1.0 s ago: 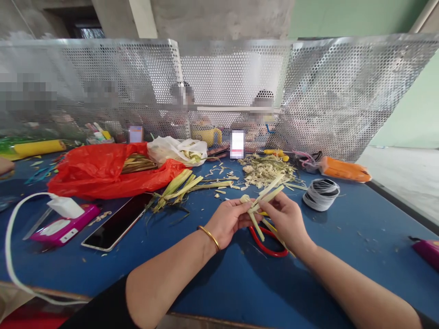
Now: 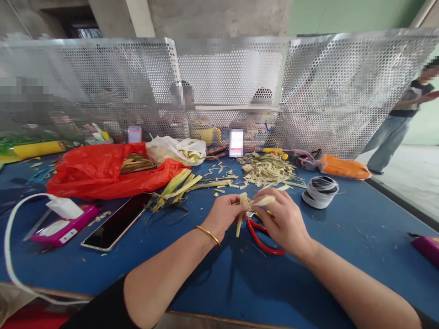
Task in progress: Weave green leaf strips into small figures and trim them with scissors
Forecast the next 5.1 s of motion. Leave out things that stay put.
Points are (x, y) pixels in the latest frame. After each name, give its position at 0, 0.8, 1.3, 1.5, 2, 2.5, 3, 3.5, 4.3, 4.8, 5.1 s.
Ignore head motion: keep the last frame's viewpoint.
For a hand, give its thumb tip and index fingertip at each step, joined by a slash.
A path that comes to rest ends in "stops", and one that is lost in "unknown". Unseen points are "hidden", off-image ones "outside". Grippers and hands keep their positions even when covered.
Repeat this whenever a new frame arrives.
small woven green leaf figure: (246, 202) (240, 197) (239, 196) (240, 196) (252, 210) (253, 214) (245, 196) (236, 188) (240, 194) (246, 197) (248, 200)
left hand: (257, 207)/(252, 205) (251, 199)/(248, 200) (252, 199)/(250, 201) (250, 200)/(249, 201) (262, 214)/(258, 223) (263, 217)/(258, 223) (249, 198)/(246, 203) (239, 190)/(238, 195) (246, 195)/(243, 200) (251, 198)/(250, 200) (250, 200)/(251, 203)
right hand: (257, 206)/(252, 208) (254, 204)/(254, 200) (257, 209)/(254, 214) (251, 213)/(249, 219) (256, 207)/(252, 209) (255, 206)/(255, 210) (276, 189)/(270, 186) (260, 208)/(250, 203) (258, 213)/(243, 209) (258, 198)/(264, 211) (257, 207)/(266, 218)

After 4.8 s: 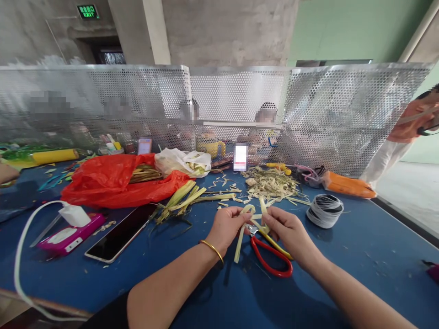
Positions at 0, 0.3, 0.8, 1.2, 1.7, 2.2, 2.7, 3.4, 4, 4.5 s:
small woven green leaf figure: (250, 213) (252, 216) (254, 218) (255, 219) (257, 221) (268, 239) (267, 237) (259, 225) (251, 219) (250, 218)
left hand: (255, 214)/(254, 216) (254, 216)/(255, 219) (255, 218)/(256, 223) (255, 220)/(256, 223) (259, 227)/(261, 232) (269, 242)/(269, 250) (269, 241)/(273, 249) (267, 230)/(265, 239) (259, 224)/(258, 230) (263, 223)/(254, 228)
right hand: (262, 214)/(268, 228) (260, 224)/(270, 236) (263, 227)/(272, 237) (265, 227)/(272, 238) (260, 222)/(270, 236) (259, 221)/(267, 229) (274, 202)/(278, 208) (275, 197)/(274, 203) (268, 213)/(267, 220) (245, 243)/(244, 245)

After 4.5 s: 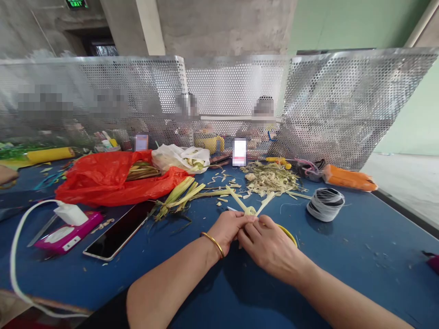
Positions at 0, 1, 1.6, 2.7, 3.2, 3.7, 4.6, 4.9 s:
small woven green leaf figure: (250, 213) (242, 210) (250, 216) (263, 239) (260, 234) (255, 224) (254, 216) (248, 211)
left hand: (263, 218)/(255, 223) (249, 204)/(252, 211) (260, 215)/(256, 217) (273, 238)/(273, 250) (271, 230)/(269, 244) (264, 220)/(262, 228) (262, 213)/(260, 216) (252, 205)/(255, 213)
right hand: (245, 239)/(244, 240) (257, 219)/(263, 217) (262, 211)/(268, 226) (254, 218)/(261, 228) (262, 210)/(262, 221) (269, 209)/(268, 214) (253, 242)/(248, 251) (260, 214)/(262, 216)

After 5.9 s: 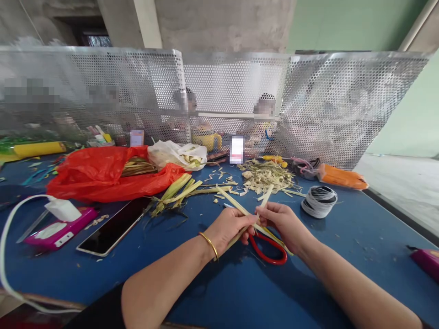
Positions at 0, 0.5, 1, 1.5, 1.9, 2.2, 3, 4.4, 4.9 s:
small woven green leaf figure: (253, 219) (261, 227) (259, 234) (245, 208) (244, 206) (241, 204) (242, 207) (242, 204) (250, 215)
left hand: (261, 217)/(258, 226) (266, 223)/(261, 238) (272, 233)/(266, 245) (252, 207)/(249, 213) (246, 195)/(250, 207) (247, 200)/(247, 203) (248, 204)/(247, 208) (246, 199)/(245, 201) (256, 208)/(257, 221)
right hand: (256, 208)/(259, 218) (266, 201)/(267, 209) (257, 210)/(260, 218) (254, 217)/(260, 228) (257, 211)/(262, 221) (263, 206)/(262, 213) (264, 209)/(259, 219) (247, 214)/(256, 227) (257, 197)/(259, 208)

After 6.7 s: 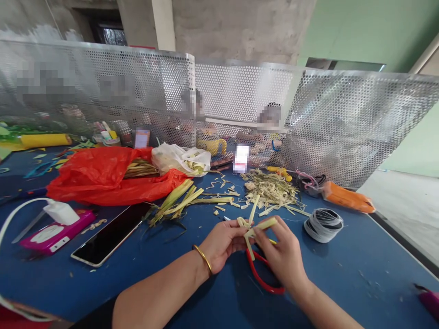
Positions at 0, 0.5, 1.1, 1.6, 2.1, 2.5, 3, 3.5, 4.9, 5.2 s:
small woven green leaf figure: (248, 229) (240, 224) (253, 233) (248, 228) (247, 228) (249, 230) (249, 232) (250, 232) (261, 252) (259, 247)
left hand: (253, 230)/(256, 226) (246, 224)/(244, 221) (258, 238)/(257, 238) (253, 229)/(249, 226) (250, 228)/(249, 225) (249, 231)/(249, 231) (250, 232)/(250, 232) (252, 232)/(251, 232) (263, 255)/(262, 261) (264, 245)/(261, 257)
right hand: (256, 229)/(254, 235) (253, 228)/(250, 233) (259, 226)/(259, 235) (255, 228)/(258, 235) (257, 231)/(252, 236) (258, 234)/(260, 248) (259, 240)/(260, 252) (260, 239)/(260, 249) (261, 222)/(267, 232) (267, 212)/(270, 222)

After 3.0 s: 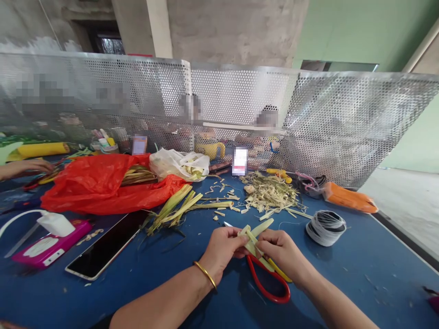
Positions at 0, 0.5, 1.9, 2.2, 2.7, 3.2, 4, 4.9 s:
small woven green leaf figure: (250, 238) (251, 238) (263, 260) (260, 254) (251, 245) (254, 249) (245, 230) (243, 231)
left hand: (251, 238)/(250, 238) (252, 238)/(252, 238) (264, 263)/(264, 269) (265, 252)/(262, 264) (261, 246)/(260, 258) (260, 248)/(258, 262) (260, 236)/(255, 240) (257, 231)/(247, 240)
right hand: (260, 246)/(262, 259) (261, 245)/(262, 255) (261, 227)/(268, 238) (267, 217)/(271, 227) (269, 216)/(267, 222) unknown

